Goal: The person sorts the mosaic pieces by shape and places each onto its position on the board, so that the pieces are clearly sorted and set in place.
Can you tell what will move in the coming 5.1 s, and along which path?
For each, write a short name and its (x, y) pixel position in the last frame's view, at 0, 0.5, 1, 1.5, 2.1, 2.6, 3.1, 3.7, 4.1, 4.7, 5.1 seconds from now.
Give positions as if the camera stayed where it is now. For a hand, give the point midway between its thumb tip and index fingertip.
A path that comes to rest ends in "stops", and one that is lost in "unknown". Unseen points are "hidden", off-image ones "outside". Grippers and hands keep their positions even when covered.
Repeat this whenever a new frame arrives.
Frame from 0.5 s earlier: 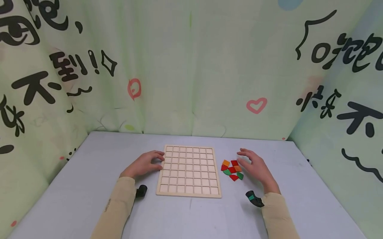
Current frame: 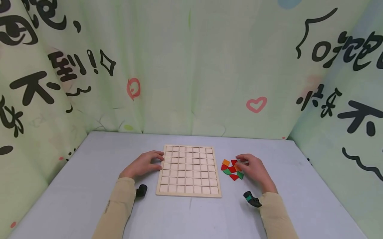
red square tile: (234, 162) (234, 161) (232, 158) (232, 158) (232, 156) (223, 151) (206, 152) (188, 154) (183, 158) stops
right hand: (240, 160) (236, 159) (235, 158) (235, 157) (235, 156) (225, 151) (209, 151) (192, 154) (187, 157) stops

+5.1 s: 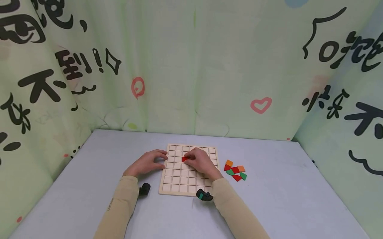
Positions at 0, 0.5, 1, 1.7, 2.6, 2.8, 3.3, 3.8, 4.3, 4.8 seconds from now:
right hand: (189, 158) (190, 158) (190, 158) (200, 156) (228, 157) (231, 156) (234, 158) (235, 161) (233, 160) (231, 159)

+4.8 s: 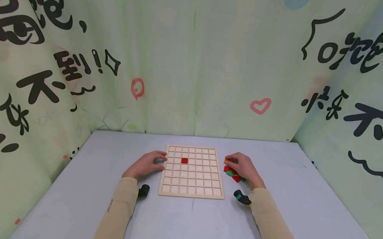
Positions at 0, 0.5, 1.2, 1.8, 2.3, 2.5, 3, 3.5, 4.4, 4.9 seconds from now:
orange square tile: (227, 161) (226, 160) (226, 160) (224, 158) (218, 156) (213, 156) (203, 157) (195, 158) (192, 161) (191, 161)
right hand: (230, 160) (230, 159) (229, 159) (227, 157) (221, 155) (217, 156) (207, 156) (199, 157) (196, 160) (196, 159)

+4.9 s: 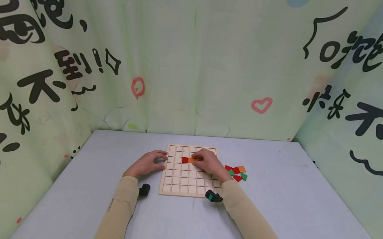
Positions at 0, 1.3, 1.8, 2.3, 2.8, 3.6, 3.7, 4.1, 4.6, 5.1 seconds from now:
right hand: (197, 159) (199, 157) (215, 157) (235, 159) (244, 162) (246, 167) (246, 167) (249, 165) (248, 166) (245, 162)

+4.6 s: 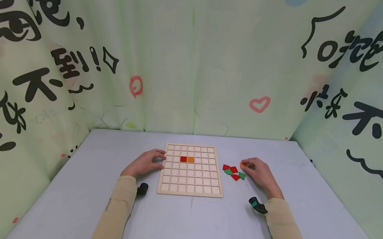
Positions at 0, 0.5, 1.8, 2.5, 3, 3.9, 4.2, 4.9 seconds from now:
orange square tile: (243, 165) (240, 162) (206, 154) (200, 157) (198, 159) stops
right hand: (246, 165) (243, 161) (210, 153) (203, 156) stops

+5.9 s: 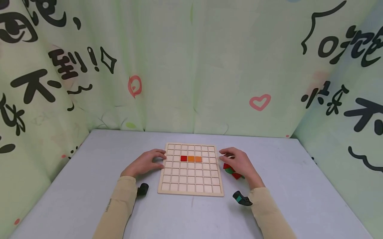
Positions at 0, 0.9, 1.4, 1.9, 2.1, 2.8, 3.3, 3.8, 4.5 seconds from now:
right hand: (224, 154) (242, 160) (242, 162) (241, 164) stops

